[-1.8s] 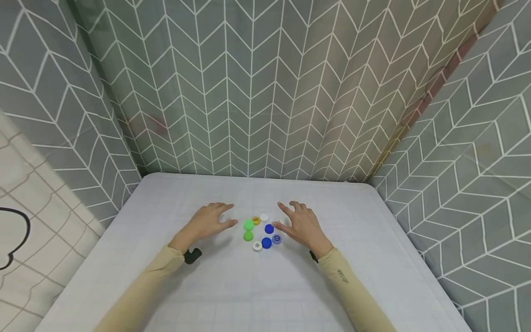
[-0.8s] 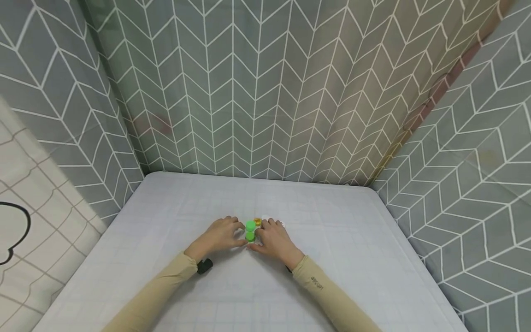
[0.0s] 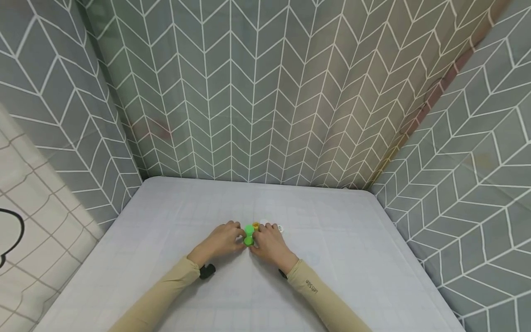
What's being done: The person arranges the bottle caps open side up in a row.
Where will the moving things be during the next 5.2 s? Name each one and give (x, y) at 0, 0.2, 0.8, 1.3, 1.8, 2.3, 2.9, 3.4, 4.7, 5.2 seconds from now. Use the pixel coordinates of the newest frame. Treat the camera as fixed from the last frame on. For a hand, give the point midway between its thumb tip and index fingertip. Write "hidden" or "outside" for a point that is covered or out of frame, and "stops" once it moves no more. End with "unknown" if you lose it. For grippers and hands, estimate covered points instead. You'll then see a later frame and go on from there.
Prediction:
darker green bottle cap: (248, 241) (248, 241) (247, 241) (246, 238) (244, 236) (244, 237) (244, 234) (246, 235) (238, 253) (236, 264)
left hand: (243, 246) (244, 245) (244, 246) (242, 243) (241, 240) (241, 241) (240, 239) (240, 238) (232, 258) (232, 270)
right hand: (250, 245) (250, 245) (248, 245) (246, 242) (243, 240) (242, 239) (243, 237) (242, 239) (237, 259) (236, 270)

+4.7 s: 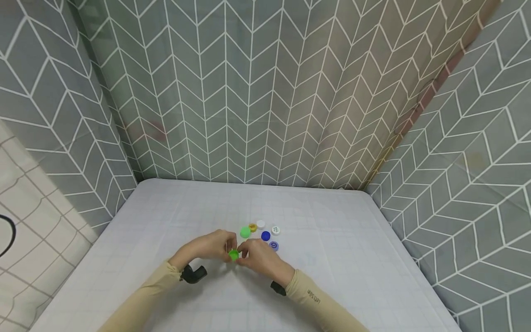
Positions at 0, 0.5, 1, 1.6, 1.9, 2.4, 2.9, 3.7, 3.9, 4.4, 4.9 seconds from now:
darker green bottle cap: (234, 255) (232, 265) (230, 271) stops
left hand: (229, 260) (228, 271) (226, 276) (226, 278) (230, 268) (234, 244) (237, 239) (240, 237) stops
right hand: (233, 261) (233, 272) (231, 278) (229, 278) (232, 270) (240, 247) (243, 240) stops

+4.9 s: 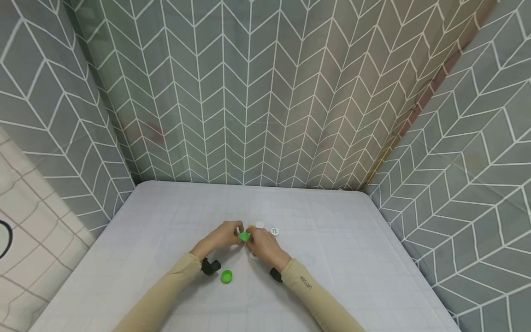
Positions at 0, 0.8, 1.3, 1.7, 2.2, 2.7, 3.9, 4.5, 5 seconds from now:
light green bottle cap: (244, 237) (247, 232) (249, 231) (249, 232) (251, 230) (251, 228) (249, 231) (248, 232) (245, 242)
right hand: (243, 242) (246, 236) (248, 236) (248, 237) (250, 232) (251, 232) (247, 234) (248, 236) (245, 247)

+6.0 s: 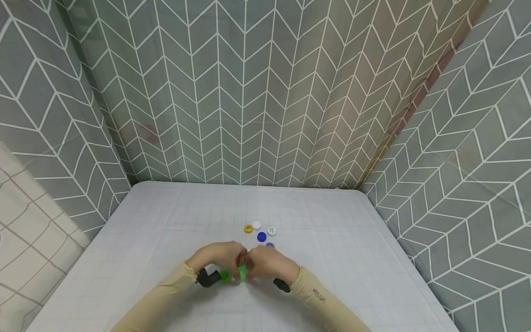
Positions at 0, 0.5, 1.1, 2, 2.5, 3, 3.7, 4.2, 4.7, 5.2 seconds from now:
white printed bottle cap: (251, 254) (251, 254) (251, 254) (251, 254) (251, 254) (251, 254) (250, 252) (251, 247) (252, 241) (252, 238)
left hand: (238, 277) (238, 280) (238, 279) (246, 256) (247, 259) (247, 260) (247, 259) (247, 252) (249, 246) (250, 242)
right hand: (248, 278) (245, 282) (245, 281) (253, 254) (251, 257) (251, 258) (250, 257) (250, 252) (251, 246) (251, 240)

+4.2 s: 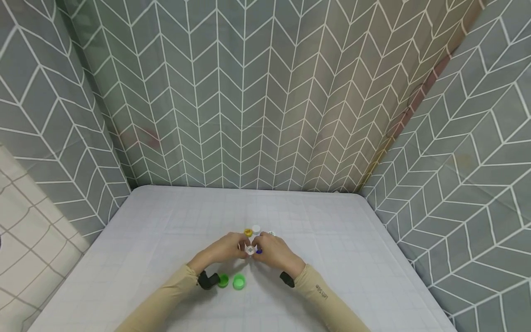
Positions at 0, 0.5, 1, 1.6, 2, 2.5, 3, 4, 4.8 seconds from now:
white printed bottle cap: (251, 250) (252, 244) (252, 240) (254, 236) (256, 235) (254, 234) (254, 236) (256, 265) (255, 278)
left hand: (246, 255) (249, 249) (249, 245) (250, 240) (252, 238) (250, 240) (252, 241) (253, 271) (252, 285)
right hand: (250, 255) (251, 249) (250, 243) (252, 239) (254, 238) (253, 237) (253, 239) (256, 270) (256, 282)

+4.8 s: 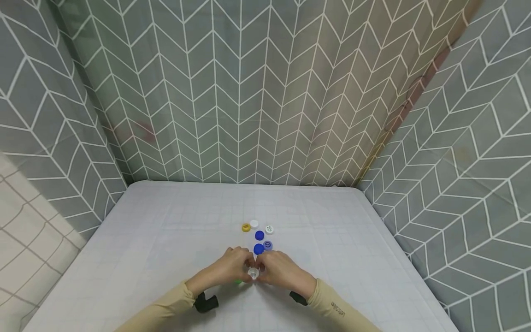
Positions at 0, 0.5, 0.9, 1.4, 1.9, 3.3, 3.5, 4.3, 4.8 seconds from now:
left hand: (251, 280) (251, 282) (251, 283) (251, 273) (254, 255) (252, 253) (251, 255) (252, 253) (256, 245)
right hand: (254, 277) (254, 280) (253, 281) (254, 272) (260, 255) (261, 253) (259, 254) (259, 252) (262, 243)

